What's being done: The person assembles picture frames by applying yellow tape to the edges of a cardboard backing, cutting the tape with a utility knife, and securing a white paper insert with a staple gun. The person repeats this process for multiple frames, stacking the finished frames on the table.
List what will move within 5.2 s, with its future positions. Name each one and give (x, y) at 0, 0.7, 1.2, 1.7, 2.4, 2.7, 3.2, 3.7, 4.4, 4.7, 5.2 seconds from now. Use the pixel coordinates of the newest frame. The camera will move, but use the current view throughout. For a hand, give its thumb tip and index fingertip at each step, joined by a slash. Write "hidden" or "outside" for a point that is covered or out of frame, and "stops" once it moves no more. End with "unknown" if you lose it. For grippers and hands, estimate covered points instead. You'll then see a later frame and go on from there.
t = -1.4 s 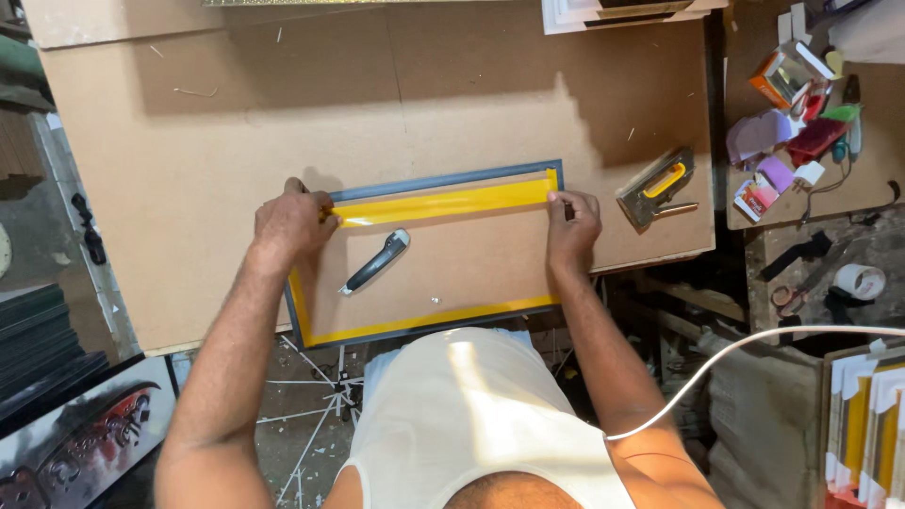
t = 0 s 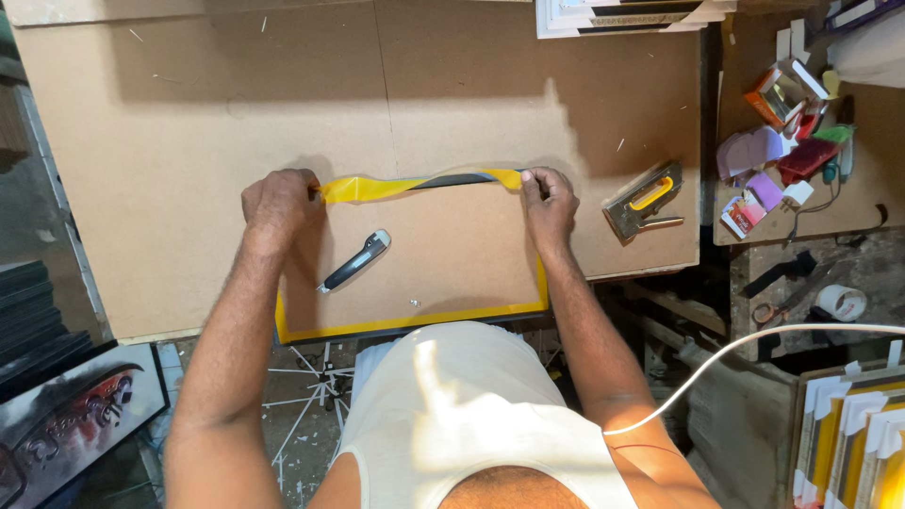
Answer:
yellow tape strip: (421, 181) (422, 176) (406, 156) (354, 156) (314, 433) (288, 433) (334, 369) (403, 268) (430, 186) stops
left hand: (317, 200)/(315, 190) (314, 200)/(313, 189) (314, 198)/(313, 188) (285, 212)/(283, 208) (257, 496)/(265, 452) (197, 494)/(197, 449) (178, 405)/(172, 380) (281, 283)/(281, 261) (325, 198)/(328, 188) (325, 198)/(326, 191) (336, 200)/(333, 193)
right hand: (527, 175)/(530, 177) (533, 166)/(526, 160) (526, 146)/(528, 140) (399, 185)/(403, 154) (388, 394)/(358, 359) (420, 407)/(409, 378) (483, 354)/(482, 337) (535, 259)/(540, 254) (538, 175)/(544, 171) (536, 174)/(544, 168) (423, 231)/(470, 181)

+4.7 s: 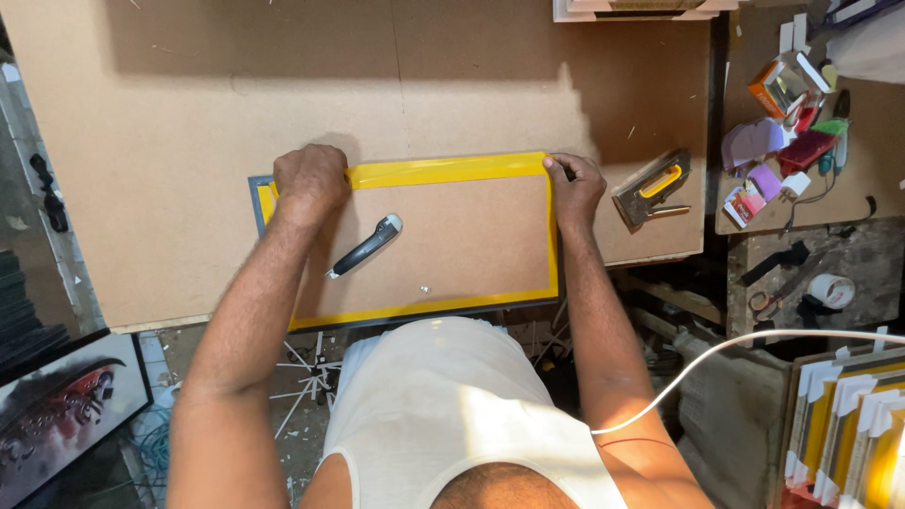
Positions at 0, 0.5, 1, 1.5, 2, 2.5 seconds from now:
yellow tape strip: (444, 170) (450, 169) (415, 164) (412, 177) stops
left hand: (335, 180)/(335, 173) (346, 182)/(342, 175) (308, 170)/(326, 137) (265, 194)/(264, 187) (268, 196)/(270, 185) (276, 195)/(272, 180)
right hand: (548, 160)/(556, 154) (434, 216)/(483, 165) (494, 194)/(552, 160) (491, 194)/(547, 161) (492, 193)/(548, 161) (245, 252)/(302, 184)

